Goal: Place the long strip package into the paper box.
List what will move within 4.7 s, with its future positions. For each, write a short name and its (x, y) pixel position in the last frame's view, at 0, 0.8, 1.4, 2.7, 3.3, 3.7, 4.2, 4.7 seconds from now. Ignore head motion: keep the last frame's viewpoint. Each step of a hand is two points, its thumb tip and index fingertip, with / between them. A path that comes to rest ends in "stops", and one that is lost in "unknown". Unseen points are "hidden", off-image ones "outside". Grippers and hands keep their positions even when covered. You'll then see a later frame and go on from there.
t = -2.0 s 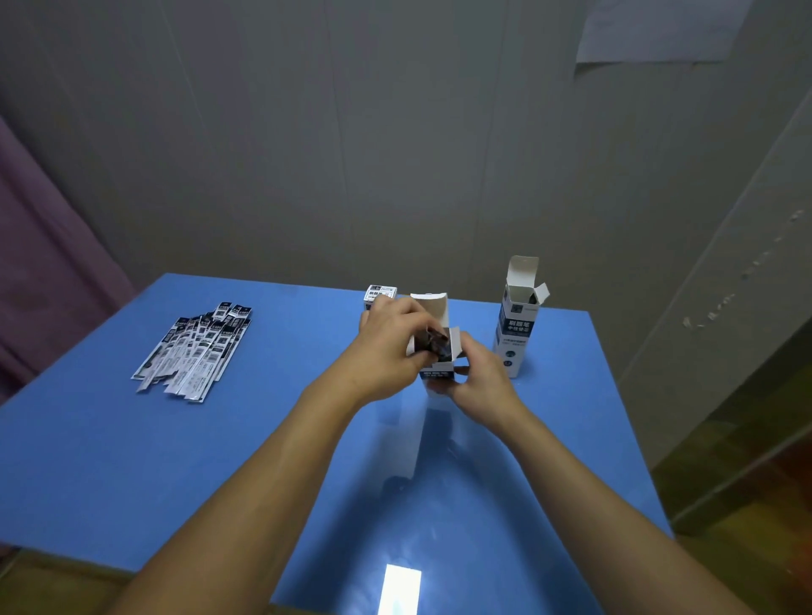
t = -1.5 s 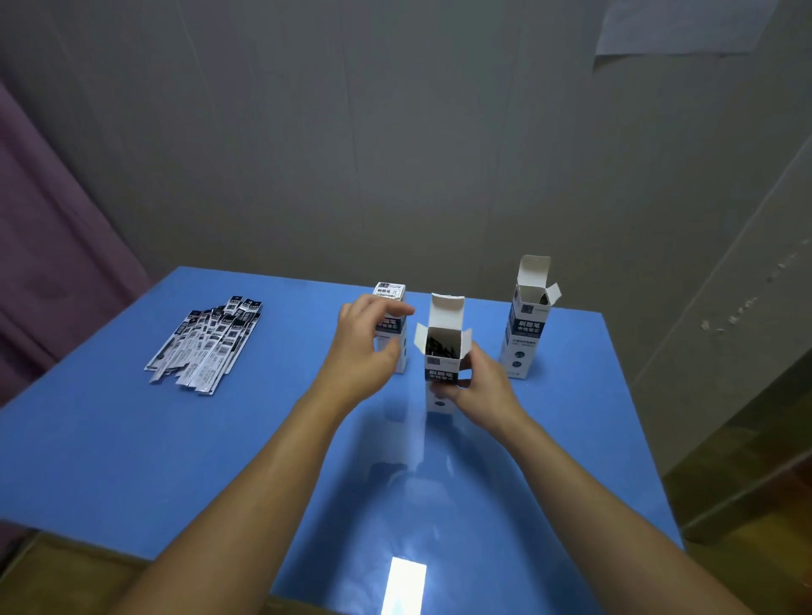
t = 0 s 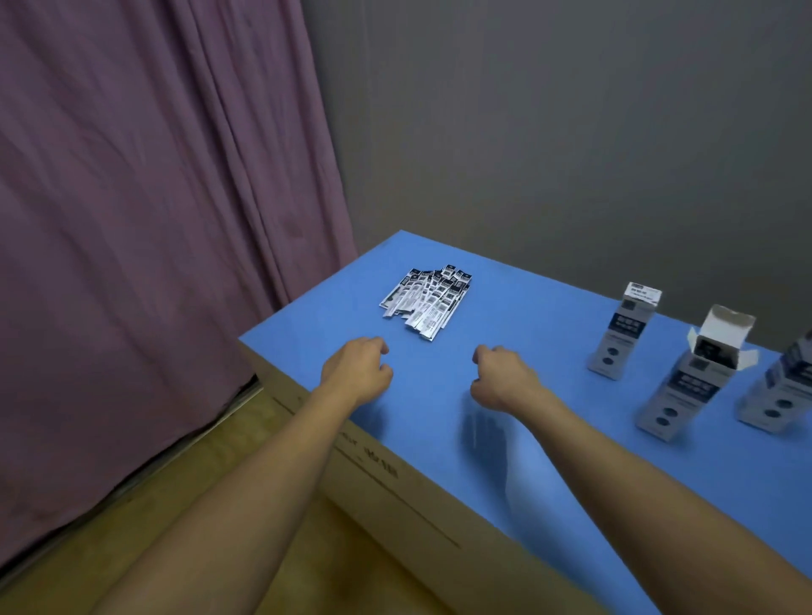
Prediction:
long black and white strip packages: hidden hidden (402, 286) (438, 263) (509, 330) (559, 374) (580, 379) (602, 378)
left hand: (382, 361)/(383, 345) (369, 311)/(374, 308) (411, 287)/(393, 287) (427, 269)/(423, 275) (499, 333)/(490, 334) (540, 377)/(532, 381) (562, 380)/(555, 386) (585, 377)/(577, 382)
right hand: (483, 377)/(481, 361) (440, 326)/(446, 314) (462, 301)/(467, 292) (455, 332)/(468, 326) (540, 430)/(561, 430) (643, 553)/(662, 551) (719, 562)/(741, 553) (725, 477)/(747, 460)

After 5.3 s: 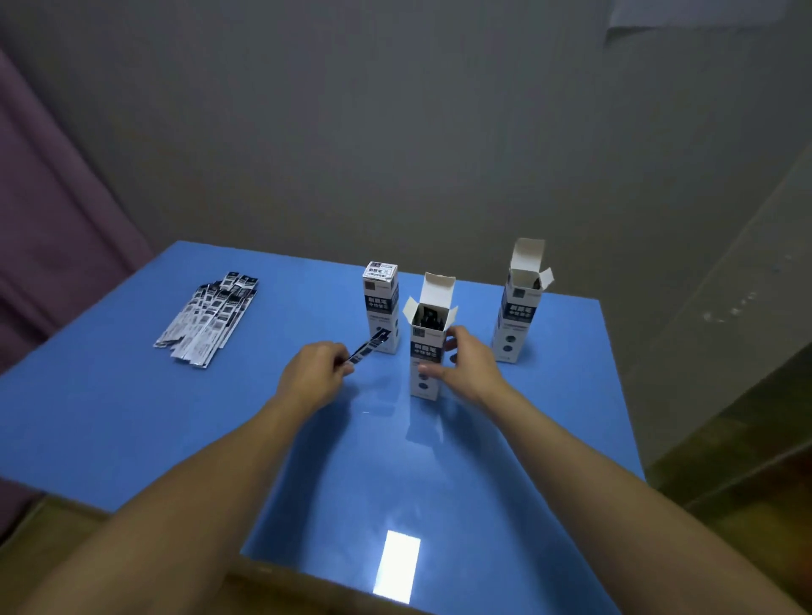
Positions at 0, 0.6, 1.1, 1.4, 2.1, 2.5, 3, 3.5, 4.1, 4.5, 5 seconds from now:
open white and black paper box: (428, 351) (442, 328) (436, 330) (438, 329) (443, 334) (443, 338) (457, 341) stops
long black and white strip packages: (359, 354) (333, 294) (391, 240) (419, 278) (451, 307) (445, 322) hidden hidden hidden hidden hidden
left hand: (348, 365)/(343, 370) (338, 307)/(339, 303) (398, 261)/(402, 247) (421, 295)/(429, 281) (445, 318)/(443, 318) (432, 312)/(447, 316) (369, 323)/(387, 315) (331, 362)/(341, 348) (299, 381)/(299, 371) (244, 415)/(246, 400) (163, 424)/(170, 409)
right hand: (420, 367)/(442, 337) (439, 351)/(444, 319) (431, 353)/(440, 320) (433, 350)/(440, 317) (436, 356)/(443, 327) (438, 358)/(444, 326) (448, 355)/(468, 337) (469, 371)/(487, 369) (438, 383)/(434, 371) (386, 399)/(385, 389) (306, 389)/(307, 371)

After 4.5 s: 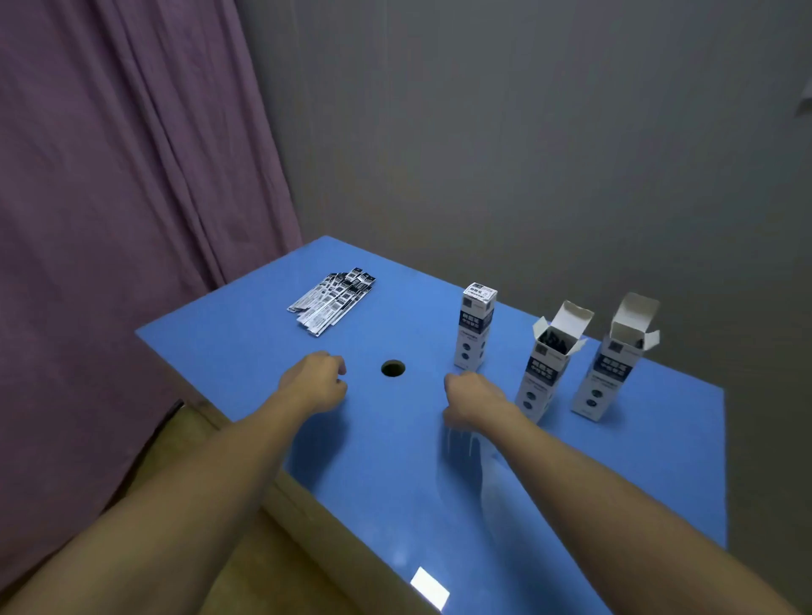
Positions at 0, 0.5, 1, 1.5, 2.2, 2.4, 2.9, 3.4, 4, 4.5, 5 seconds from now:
pair of long strip packages: hidden hidden hidden hidden (312, 291) (299, 290) (289, 289) (297, 275) (363, 299) (428, 374) (484, 386)
left hand: (337, 378)/(341, 368) (280, 366)/(287, 357) (244, 332)/(248, 333) (269, 302)/(270, 305) (312, 294)/(302, 297) (295, 294)/(291, 294) (289, 289)/(287, 287) (300, 272)/(301, 268) (361, 310)/(360, 303) (423, 386)/(423, 378) (476, 401)/(481, 393)
right hand: (455, 406)/(456, 397) (389, 375)/(394, 361) (351, 347)/(361, 337) (350, 311)/(359, 305) (362, 302)/(373, 299) (354, 299)/(364, 294) (324, 307)/(333, 305) (331, 311)/(345, 305) (382, 383)/(404, 378) (468, 525)/(495, 519) (544, 511)/(571, 504)

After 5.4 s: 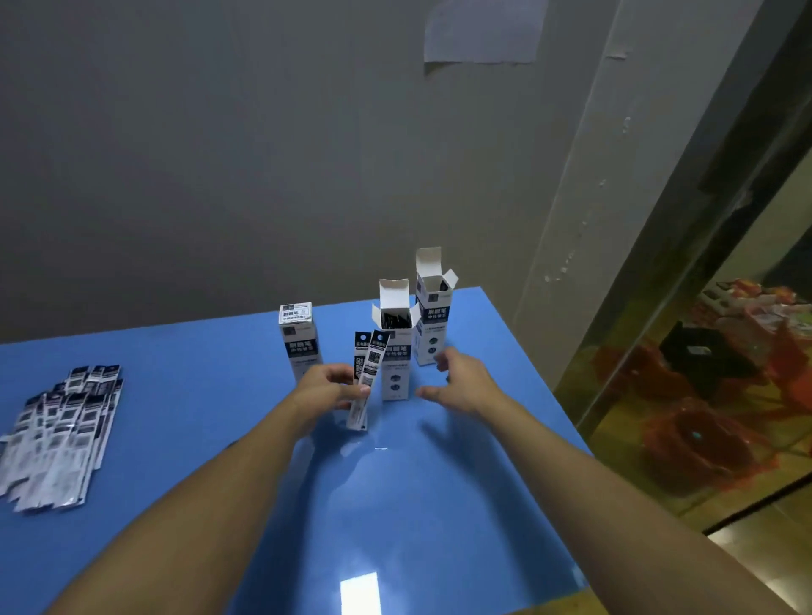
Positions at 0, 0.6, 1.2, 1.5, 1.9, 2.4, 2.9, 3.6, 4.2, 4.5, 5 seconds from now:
open white and black paper box: (396, 355) (393, 358) (377, 364) (372, 368) (380, 363) (382, 368) (382, 371) (382, 377) (384, 348) stops
pair of long strip packages: (364, 378) (336, 392) (274, 310) (336, 292) (361, 298) (376, 309) (376, 327) (384, 341) hidden hidden hidden
left hand: (365, 393)/(366, 386) (342, 406)/(339, 398) (297, 331)/(300, 320) (356, 313)/(353, 298) (365, 320)/(374, 301) (377, 317)/(381, 307) (370, 336)/(374, 328) (367, 342)/(378, 321) (291, 407)/(305, 387) (275, 442)/(277, 430) (203, 529)/(180, 522)
right hand: (417, 391)/(437, 357) (394, 365)/(402, 340) (388, 380)/(385, 348) (383, 384)/(378, 349) (387, 377)/(383, 344) (386, 380)/(384, 347) (386, 378)/(384, 345) (388, 385)/(384, 354) (386, 350)/(391, 328) (411, 378)/(424, 372) (373, 424)/(365, 422)

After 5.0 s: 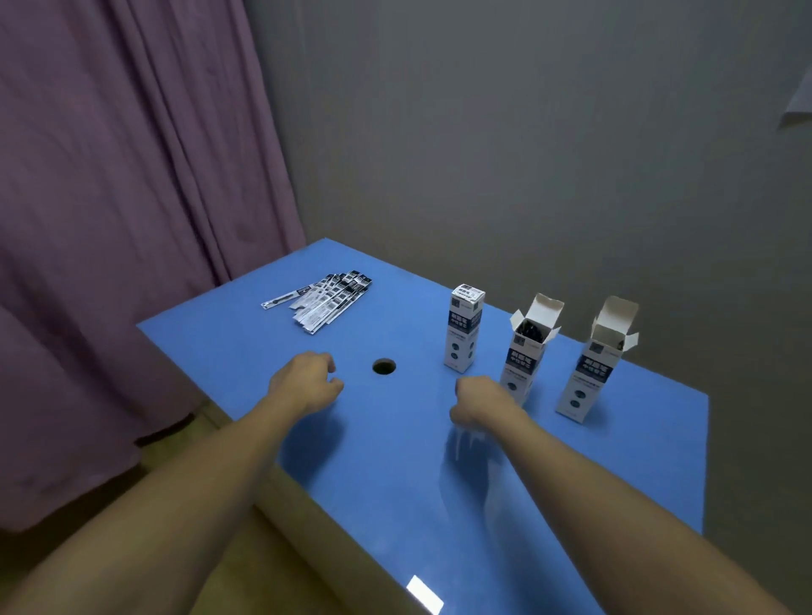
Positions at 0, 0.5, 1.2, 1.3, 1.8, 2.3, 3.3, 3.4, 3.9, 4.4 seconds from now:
bunch of long strip packages: hidden hidden hidden hidden hidden (302, 290) (283, 290) (280, 285) (319, 268) (356, 334)
left hand: (335, 376)/(331, 366) (224, 362)/(226, 353) (203, 322)/(211, 317) (209, 314)/(217, 310) (254, 292)/(256, 295) (310, 290)/(299, 287) (285, 290)/(283, 282) (286, 286)/(279, 276) (321, 270)/(319, 269) (348, 336)/(352, 335)
right hand: (465, 406)/(464, 403) (336, 366)/(339, 357) (283, 325)/(291, 314) (282, 316)/(292, 306) (314, 296)/(321, 289) (329, 290)/(342, 282) (331, 295)/(345, 285) (333, 297)/(349, 290) (341, 354)/(360, 351) (351, 471)/(380, 473)

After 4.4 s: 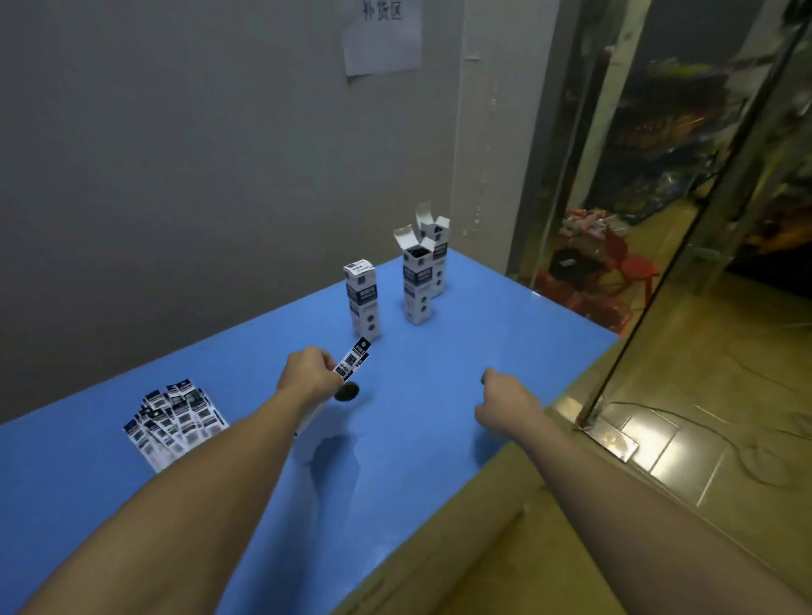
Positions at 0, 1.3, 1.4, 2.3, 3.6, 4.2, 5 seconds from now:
open white and black paper box: (417, 281) (417, 281) (417, 281) (416, 284) (463, 296) (456, 278) (427, 280)
bunch of long strip packages: (339, 373) (434, 344) (431, 342) (422, 311) (472, 230) (465, 238) hidden
left hand: (333, 385)/(336, 379) (428, 353)/(431, 353) (427, 350)/(431, 350) (422, 314)/(426, 308) (481, 236)/(478, 229) (464, 244)/(475, 230) (405, 268)/(416, 253)
right hand: (488, 403)/(489, 386) (520, 306)/(511, 297) (508, 303)/(498, 294) (427, 281)/(417, 262) (475, 298)/(464, 278) (469, 278)/(458, 257) (431, 277)/(427, 259)

